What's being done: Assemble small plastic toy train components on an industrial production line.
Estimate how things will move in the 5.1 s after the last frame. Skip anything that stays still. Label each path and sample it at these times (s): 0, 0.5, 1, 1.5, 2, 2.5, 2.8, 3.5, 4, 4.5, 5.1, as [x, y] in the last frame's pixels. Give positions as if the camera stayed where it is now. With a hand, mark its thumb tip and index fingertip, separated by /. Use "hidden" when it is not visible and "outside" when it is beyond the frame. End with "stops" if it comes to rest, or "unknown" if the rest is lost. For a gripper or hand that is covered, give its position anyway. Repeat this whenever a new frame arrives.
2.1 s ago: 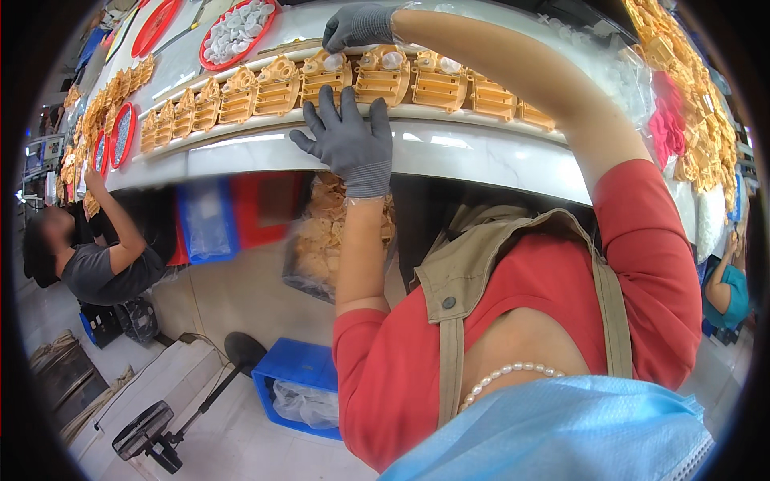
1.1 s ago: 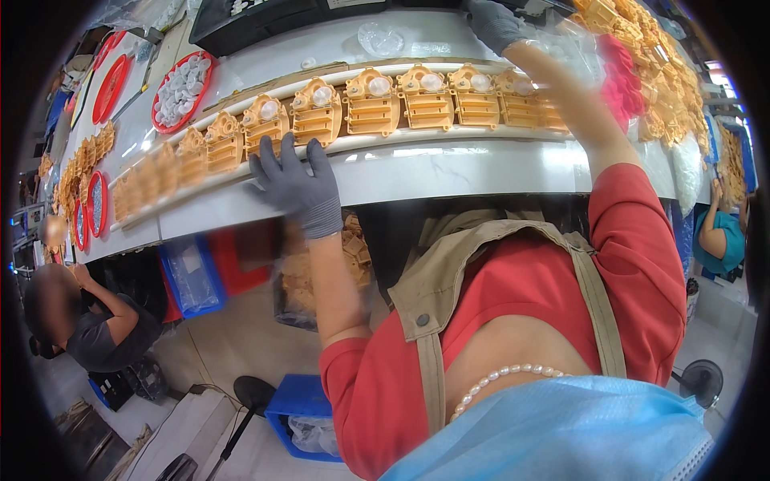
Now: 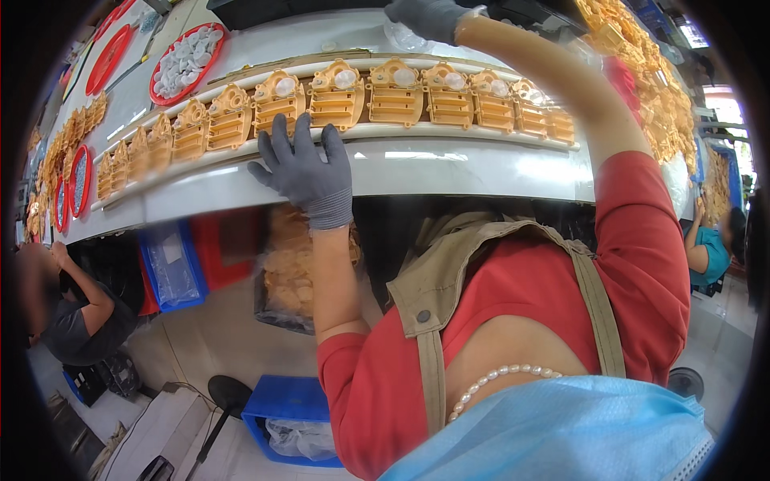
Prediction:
small white plastic gear: hidden [373, 3] [237, 92] [243, 84] [235, 91] [237, 93] stops
right hand: [408, 18]/[406, 12] [386, 4]/[372, 8] [241, 78]/[247, 77] [251, 73]/[253, 71] [237, 91]/[228, 83] [234, 91]/[213, 88] [232, 94]/[207, 92] [519, 33]/[519, 29] [500, 42]/[495, 30] [509, 33]/[503, 25] [418, 17]/[406, 9]

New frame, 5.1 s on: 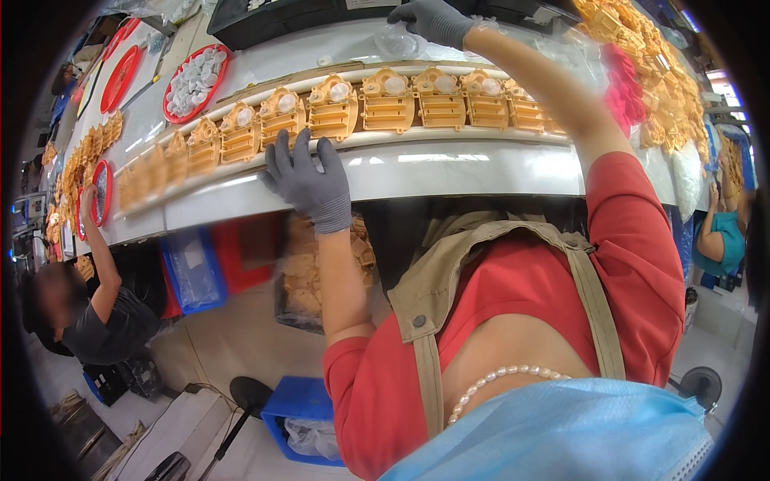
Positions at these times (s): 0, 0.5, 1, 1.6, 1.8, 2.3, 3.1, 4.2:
small white plastic gear: hidden hidden hidden [303, 42] [223, 102] [209, 127] hidden [208, 133]
right hand: [406, 24]/[393, 17] [398, 27]/[394, 23] [402, 32]/[402, 31] [312, 35]/[307, 39] [240, 85]/[233, 86] [211, 123]/[218, 107] [210, 122]/[209, 116] [466, 39]/[466, 26]

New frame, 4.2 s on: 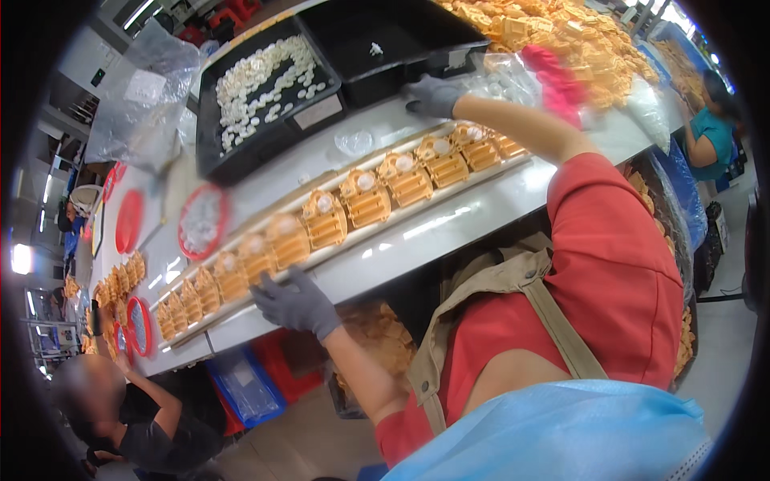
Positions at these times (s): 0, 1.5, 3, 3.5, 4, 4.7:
small white plastic gear: hidden hidden hidden hidden [271, 163] [215, 235]
small white plastic gear: hidden [337, 259] [286, 296] [286, 297] [289, 290] [292, 278]
left hand: [291, 268]/[262, 274] [314, 249]/[320, 240] [271, 298]/[269, 290] [272, 300]/[269, 289] [275, 296]/[272, 286] [285, 281]/[281, 272]
right hand: [411, 108]/[406, 95] [363, 253]/[348, 254] [359, 130]/[358, 125] [361, 122]/[352, 118] [276, 162]/[271, 171] [215, 228]/[213, 226]

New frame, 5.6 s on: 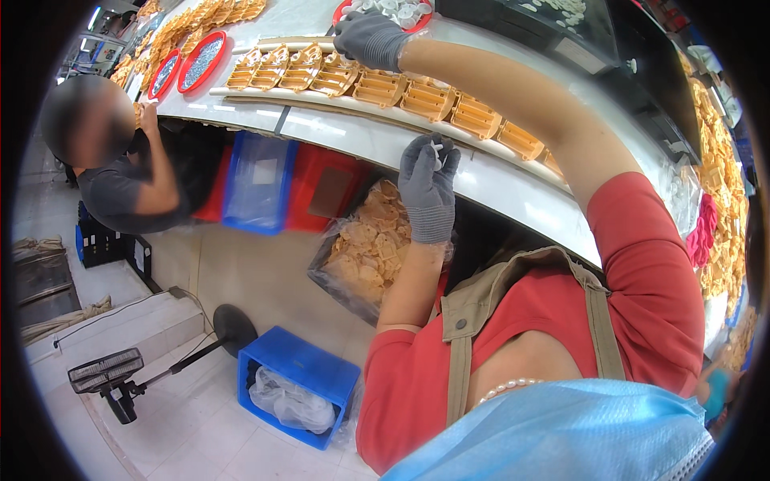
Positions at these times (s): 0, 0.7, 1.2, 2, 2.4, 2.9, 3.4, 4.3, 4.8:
small white plastic gear: hidden hidden hidden hidden hidden hidden [558, 64] [321, 47] [320, 55]
small white plastic gear: [437, 154] [434, 153] [435, 152] [493, 172] [477, 174] [476, 173] [451, 168] hidden hidden
left hand: [427, 148]/[428, 136] [424, 147]/[425, 135] [420, 147]/[422, 130] [487, 154]/[488, 133] [471, 156]/[471, 139] [468, 154]/[472, 138] [444, 147]/[443, 131] [377, 111]/[369, 97] [379, 107]/[373, 93]
right hand: [352, 49]/[345, 43] [345, 58]/[334, 54] [361, 86]/[348, 78] [590, 89]/[590, 85] [573, 88]/[570, 82] [581, 94]/[573, 85] [575, 73]/[562, 69] [312, 49]/[313, 48] [319, 50]/[327, 43]

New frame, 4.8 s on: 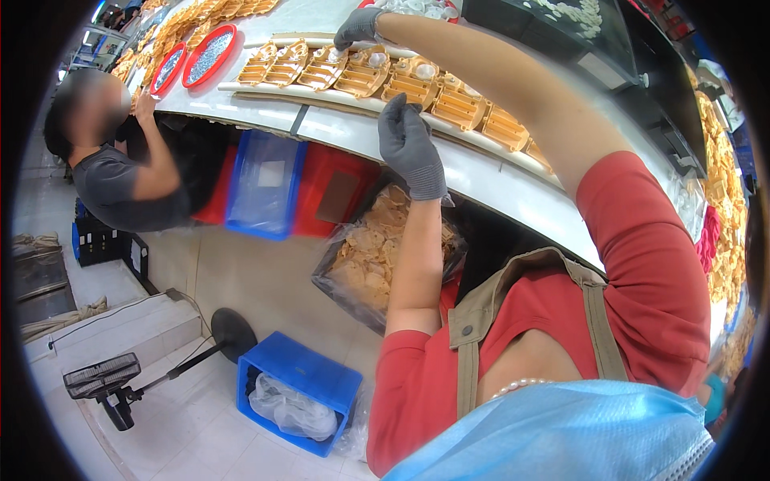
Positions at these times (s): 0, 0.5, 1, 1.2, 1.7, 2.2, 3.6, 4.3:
small white plastic gear: hidden [410, 118] [515, 128] [544, 139] hidden hidden [279, 71] [303, 48]
left hand: [409, 109]/[403, 95] [370, 124]/[390, 96] [516, 135]/[507, 100] [561, 166]/[542, 118] [475, 145]/[466, 124] [472, 146]/[469, 129] [384, 126]/[383, 117] [404, 105]/[404, 95]
right hand: [337, 47]/[345, 41] [416, 104]/[407, 89] [515, 140]/[505, 121] [557, 139]/[544, 131] [606, 106]/[607, 99] [600, 116]/[598, 111] [278, 69]/[290, 58] [303, 41]/[310, 36]

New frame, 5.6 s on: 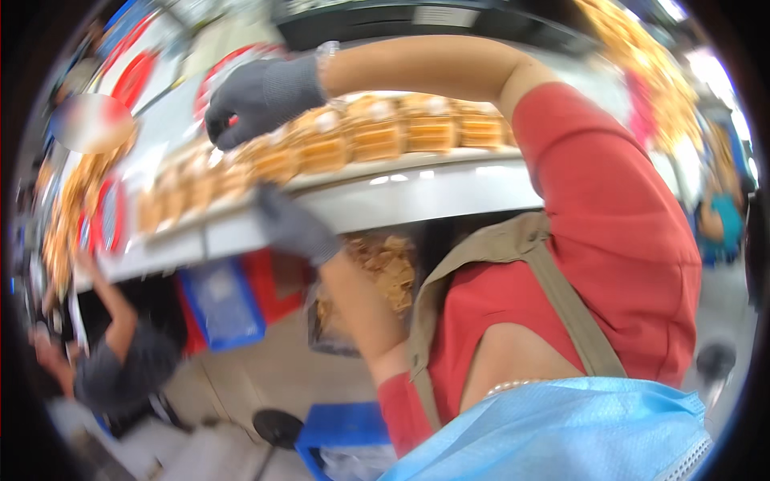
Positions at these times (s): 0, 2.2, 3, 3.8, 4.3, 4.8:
small white plastic gear: hidden hidden [487, 50] [250, 108] [155, 173] [162, 192]
left hand: [266, 187]/[260, 181] [269, 180]/[262, 170] [269, 181]/[263, 173] [277, 184]/[272, 176] [289, 171]/[285, 162] [283, 193]/[276, 186]
right hand: [230, 143]/[227, 132] [488, 60]/[484, 55] [493, 49]/[491, 44] [182, 129]/[182, 135] [165, 161]/[158, 169] [158, 182]/[164, 172]

